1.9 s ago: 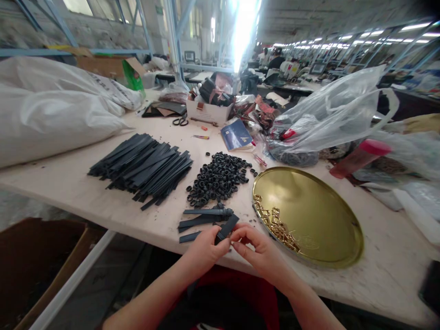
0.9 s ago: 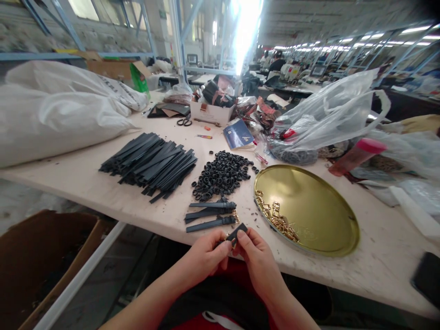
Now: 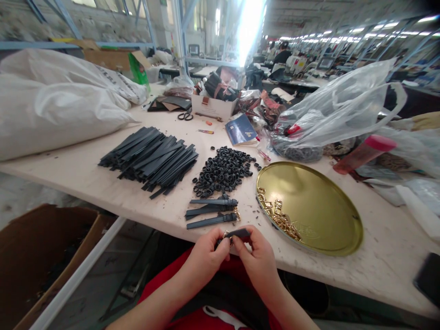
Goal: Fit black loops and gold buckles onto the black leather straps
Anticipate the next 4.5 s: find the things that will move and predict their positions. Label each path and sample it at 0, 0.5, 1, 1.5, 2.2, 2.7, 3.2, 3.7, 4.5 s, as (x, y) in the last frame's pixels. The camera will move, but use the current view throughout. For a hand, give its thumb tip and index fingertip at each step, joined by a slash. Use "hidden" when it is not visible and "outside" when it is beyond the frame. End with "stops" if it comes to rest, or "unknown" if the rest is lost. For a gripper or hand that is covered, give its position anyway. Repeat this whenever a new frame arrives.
black leather strap: (236, 235) (239, 233) (222, 209) (224, 211) (225, 218) (225, 225) (225, 227) (222, 242) (228, 244)
gold buckle: (228, 236) (229, 236) hidden hidden hidden hidden (223, 225) (231, 240) (245, 239)
small black loop: hidden hidden (239, 180) (246, 192) (232, 213) (233, 222) (231, 226) (233, 246) hidden
left hand: (229, 238)/(228, 251) (233, 240)/(228, 249) (222, 212)/(222, 219) (226, 212)/(224, 219) (227, 219)/(227, 226) (231, 226)/(231, 234) (222, 227)/(222, 221) (228, 242)/(226, 241) (232, 246)/(232, 242)
right hand: (234, 236)/(235, 239) (231, 236)/(238, 238) (241, 182)/(238, 183) (240, 192)/(237, 188) (238, 214)/(238, 214) (234, 221)/(228, 217) (242, 218)/(229, 224) (233, 238)/(233, 243) (233, 241)/(230, 242)

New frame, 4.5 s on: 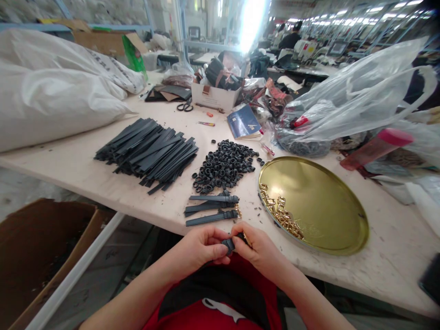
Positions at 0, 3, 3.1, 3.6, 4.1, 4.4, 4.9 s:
black leather strap: hidden hidden (146, 146) (194, 214) (211, 228) (223, 222) (232, 216)
small black loop: hidden hidden hidden (230, 184) (234, 199) (228, 218) hidden
left hand: (233, 249)/(233, 243) (140, 155)/(138, 156) (137, 150)/(137, 151) (204, 193)/(204, 196) (226, 209)/(230, 214) (227, 222)/(228, 233) unknown
right hand: (233, 241)/(231, 243) (225, 212)/(224, 204) (224, 207)/(224, 200) (231, 183)/(231, 187) (236, 198)/(233, 194) (229, 217)/(225, 213) (244, 215)/(244, 204)

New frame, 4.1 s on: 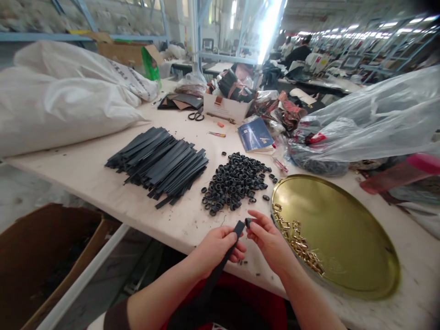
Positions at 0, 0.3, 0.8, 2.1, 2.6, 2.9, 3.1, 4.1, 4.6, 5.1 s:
black leather strap: (223, 257) (237, 251) (246, 243) (241, 240) (250, 256) (249, 254) (250, 254) (249, 252) (239, 227) (243, 236)
small black loop: (248, 223) (243, 247) hidden hidden hidden hidden hidden hidden hidden hidden
gold buckle: hidden hidden hidden (248, 251) (244, 257) (241, 259) (241, 258) (239, 250) hidden hidden
small black loop: hidden hidden hidden hidden hidden hidden hidden hidden (263, 191) (252, 231)
left hand: (240, 236)/(244, 241) (241, 252)/(242, 265) unknown
right hand: (250, 223)/(247, 216) (244, 247)/(239, 240) (260, 244)/(259, 229) (250, 257)/(246, 246) (252, 259)/(249, 254) (252, 254)/(247, 260) (250, 256)/(247, 262) (244, 254)/(247, 258) (264, 193)/(264, 197) (255, 228)/(253, 236)

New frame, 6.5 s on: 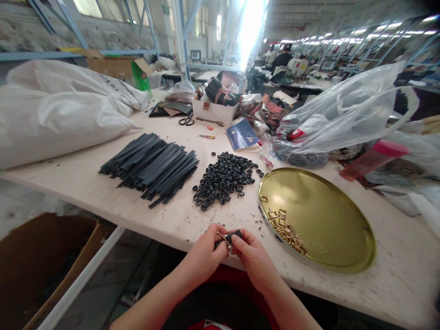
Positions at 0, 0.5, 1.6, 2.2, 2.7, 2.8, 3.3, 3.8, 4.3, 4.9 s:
black leather strap: (230, 238) (228, 253) (232, 256) (211, 234) (211, 234) (211, 235) (213, 232) stops
gold buckle: (224, 238) (233, 250) (250, 250) hidden hidden hidden (241, 224) stops
small black loop: (234, 237) (236, 256) hidden hidden hidden hidden hidden hidden hidden hidden
black leather strap: hidden hidden hidden hidden hidden hidden (200, 195) (211, 245) (221, 225) (231, 241)
small black loop: hidden hidden hidden hidden hidden hidden hidden (239, 198) (240, 214) (245, 232)
left hand: (225, 242)/(227, 239) (230, 252)/(225, 251) (235, 261)/(233, 261) (201, 198)/(200, 197) (174, 178)/(173, 176) (174, 179)/(172, 175) (198, 197)/(198, 195) (222, 232)/(227, 228) (221, 232)/(227, 236) (227, 245)/(226, 258)
right hand: (233, 236)/(230, 237) (236, 249)/(231, 256) (239, 244)/(235, 253) (233, 222)/(233, 223) (234, 222)/(233, 224) (234, 222)/(232, 224) (248, 209)/(245, 205) (240, 199)/(239, 201) (239, 215)/(243, 218) (247, 232)/(245, 227)

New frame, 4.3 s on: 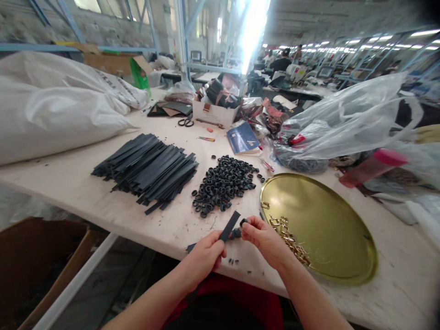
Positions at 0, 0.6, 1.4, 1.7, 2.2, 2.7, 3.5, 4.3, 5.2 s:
black leather strap: (224, 236) (236, 254) (243, 255) (234, 233) (235, 219) (230, 240) (232, 259) (240, 259) (223, 227)
small black loop: (243, 223) (251, 245) hidden hidden hidden hidden hidden hidden hidden
gold buckle: hidden hidden hidden (267, 205) (256, 213) (242, 249) (246, 251) (228, 262) (215, 227)
left hand: (224, 244)/(230, 247) (232, 259)/(230, 273) (238, 263)/(242, 251) (231, 240)/(234, 249) (237, 230)/(237, 233) (229, 255)/(228, 258) (226, 269)/(231, 273) (235, 266)/(232, 273) (220, 234)/(223, 233)
right hand: (243, 224)/(246, 227) (253, 245)/(250, 238) (239, 258)/(239, 251) (265, 212)/(263, 207) (255, 215)/(256, 220) (234, 274)/(239, 272) (250, 253)/(246, 243) (239, 256)/(239, 263) (234, 211)/(228, 214)

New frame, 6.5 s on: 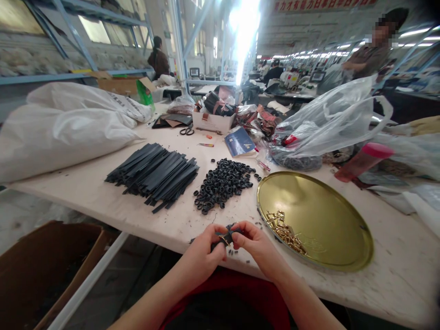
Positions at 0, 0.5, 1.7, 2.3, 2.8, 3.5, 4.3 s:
black leather strap: (227, 237) (223, 244) (231, 277) (227, 277) (212, 225) (202, 226) (202, 226)
gold buckle: (223, 238) (229, 241) (244, 272) (245, 269) hidden hidden (229, 214)
small black loop: (231, 235) (229, 250) hidden hidden hidden hidden hidden
black leather strap: hidden hidden hidden hidden hidden (201, 213) (207, 239)
left hand: (224, 243)/(228, 237) (225, 241)/(221, 237) (232, 292)/(243, 268) (229, 287)/(226, 296) (207, 211)/(206, 213) (184, 198)/(185, 199) (215, 216)/(215, 220)
right hand: (232, 236)/(231, 235) (228, 242)/(225, 246) (235, 275)/(231, 277) (234, 273)/(232, 276) (223, 220)/(222, 222) (233, 217)/(227, 218) (238, 193)/(237, 193)

